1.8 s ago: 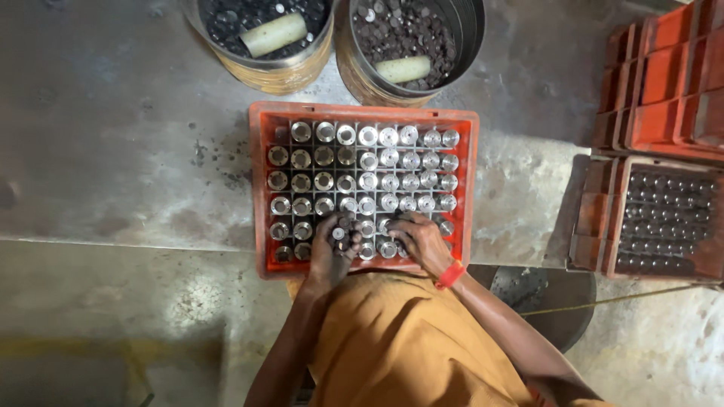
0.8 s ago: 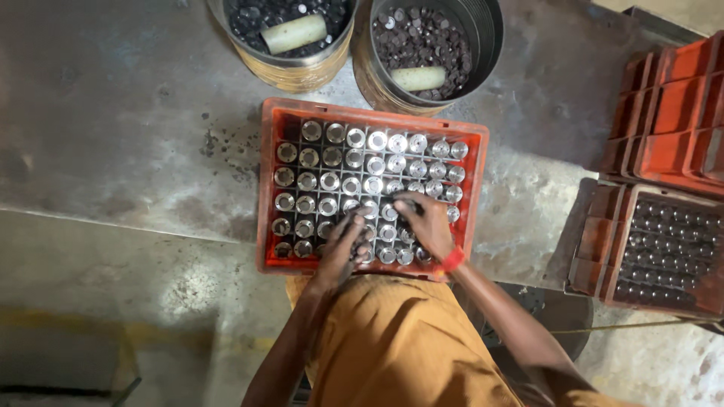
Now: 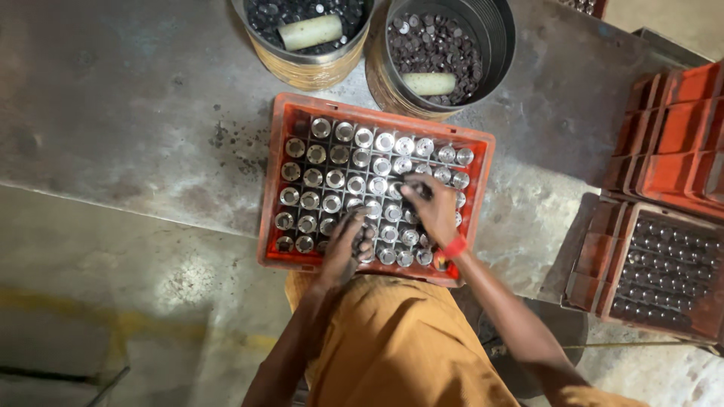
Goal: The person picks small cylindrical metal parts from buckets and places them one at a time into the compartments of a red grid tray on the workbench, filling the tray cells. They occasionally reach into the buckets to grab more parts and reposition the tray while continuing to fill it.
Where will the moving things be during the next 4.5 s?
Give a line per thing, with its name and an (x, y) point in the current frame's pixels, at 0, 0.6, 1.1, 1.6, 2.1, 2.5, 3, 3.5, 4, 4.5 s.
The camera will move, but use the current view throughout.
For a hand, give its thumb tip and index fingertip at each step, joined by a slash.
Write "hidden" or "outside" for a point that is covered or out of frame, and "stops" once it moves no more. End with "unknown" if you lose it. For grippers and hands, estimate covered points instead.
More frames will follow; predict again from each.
handful of small dark metal discs: (363, 240) (352, 239) (372, 244) (358, 240) (374, 255) (365, 245) (381, 255) (367, 243) stops
left hand: (360, 217)/(371, 213) (343, 216)/(355, 225) (369, 220)/(376, 244) (350, 216)/(367, 223) (374, 230)/(382, 239) (365, 223)/(373, 228) (390, 234)/(395, 243) (368, 221)/(382, 219) (362, 221)/(376, 225) (373, 224)/(386, 214)
right hand: (398, 192)/(398, 183) (398, 163)/(401, 158) (377, 225)/(372, 213) (399, 138)/(405, 133) (402, 236)/(403, 226) (405, 241)/(406, 237) (400, 239)/(400, 231) (407, 212)/(410, 205) (417, 204)/(421, 195) (410, 208)/(410, 198)

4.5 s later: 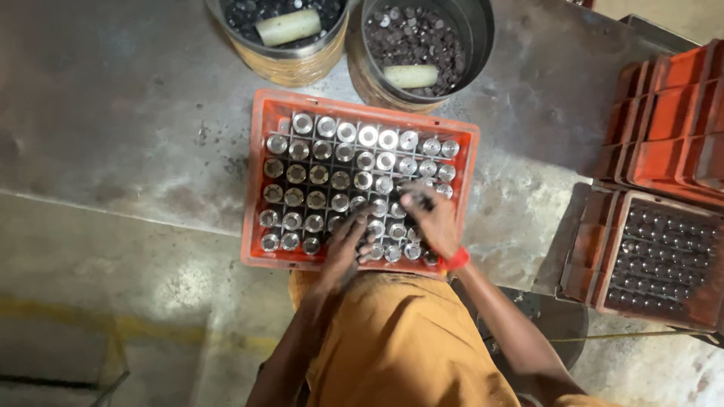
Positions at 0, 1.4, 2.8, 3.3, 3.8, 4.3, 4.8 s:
handful of small dark metal discs: (362, 240) (332, 244) (369, 243) (374, 247) (385, 242) (365, 238) (369, 243)
left hand: (363, 220)/(376, 210) (331, 222)/(343, 222) (376, 230)/(384, 218) (375, 231)/(383, 231) (389, 223)/(392, 222) (369, 216)/(374, 223) (375, 223)/(378, 218)
right hand: (400, 203)/(399, 193) (414, 151)/(418, 143) (414, 233)/(413, 222) (421, 213)/(423, 207) (398, 232)/(396, 221) (425, 177)/(427, 172) (404, 211)/(403, 201)

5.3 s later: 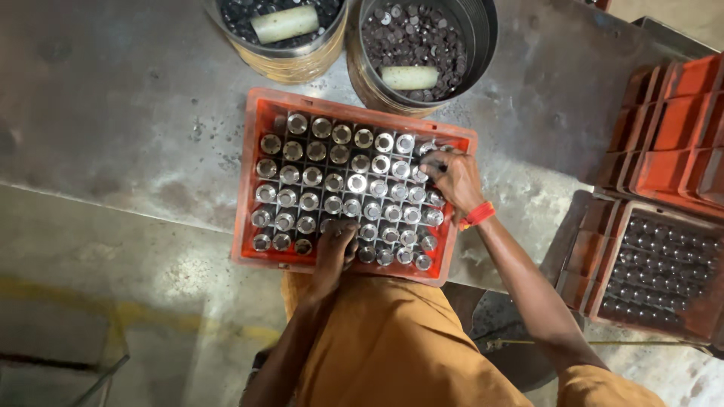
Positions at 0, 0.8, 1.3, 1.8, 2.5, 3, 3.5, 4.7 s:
handful of small dark metal discs: hidden hidden hidden (365, 233) (358, 222) (370, 239) (363, 227) (382, 245)
left hand: (351, 227)/(357, 230) (326, 232)/(332, 233) (334, 221)/(342, 220) (367, 196)/(386, 197) (349, 198)/(364, 207) (375, 211)/(385, 227) (367, 207)/(379, 206) (391, 231)/(401, 217)
right hand: (420, 166)/(421, 157) (374, 50)/(381, 35) outside/(442, 5) (356, 217)/(362, 214) (426, 141)/(429, 137) (410, 198)/(411, 186) (447, 134)/(462, 136) (398, 231)/(395, 216)

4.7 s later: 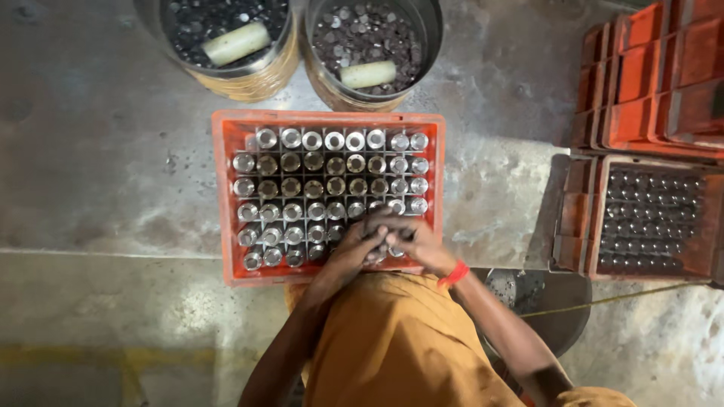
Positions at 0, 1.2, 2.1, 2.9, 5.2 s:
handful of small dark metal discs: (376, 243) (353, 245) (361, 259) (348, 253) hidden
left hand: (382, 228)/(389, 213) (349, 223)/(362, 222) (366, 237)/(373, 238) (348, 233)/(357, 235) unknown
right hand: (389, 226)/(383, 212) (403, 226)/(402, 221) (407, 247)/(411, 236) (417, 233)/(410, 224) (426, 250)/(441, 232)

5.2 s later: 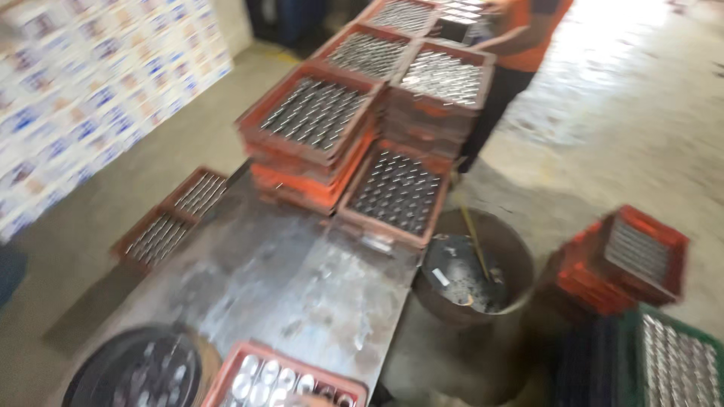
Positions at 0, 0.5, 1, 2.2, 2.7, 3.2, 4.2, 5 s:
pale plastic cylinder: hidden (331, 406) (339, 400) (318, 365) (277, 350) (251, 331) (271, 366) (301, 376)
right hand: (368, 373)/(359, 349) (334, 390)/(318, 369) (350, 399)/(331, 354) (326, 371)/(309, 359) (282, 351)/(273, 342) (251, 336)/(240, 313) (280, 364)/(260, 351) (310, 370)/(302, 351)

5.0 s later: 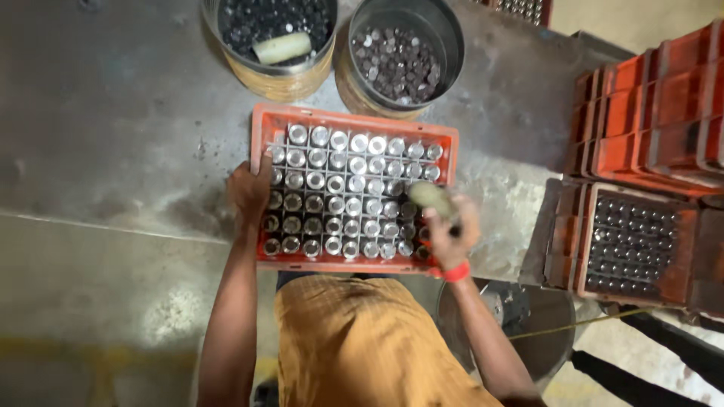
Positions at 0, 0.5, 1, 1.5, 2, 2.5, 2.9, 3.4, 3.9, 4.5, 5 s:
pale plastic cylinder: (433, 201) (434, 223) (424, 235) (422, 253) (403, 229) (390, 235) (374, 207) (407, 182) (407, 170) (414, 139) (406, 141)
left hand: (269, 147)/(257, 166) (269, 147)/(257, 163) (269, 146)/(256, 164) (269, 147)/(258, 163) (275, 148)/(264, 160) (284, 149)/(270, 162) (286, 150)/(266, 158) (284, 148)/(269, 163) (286, 150)/(268, 162) (288, 154)/(273, 166) (291, 158)/(274, 167)
right hand: (430, 205)/(448, 192) (425, 226)/(445, 214) (416, 242)/(430, 225) (415, 262)/(424, 245) (395, 241)/(412, 234) (386, 244)/(400, 230) (368, 220)/(368, 199) (403, 191)/(420, 173) (401, 181)/(416, 160) (407, 147)/(425, 129) (400, 146)/(414, 123)

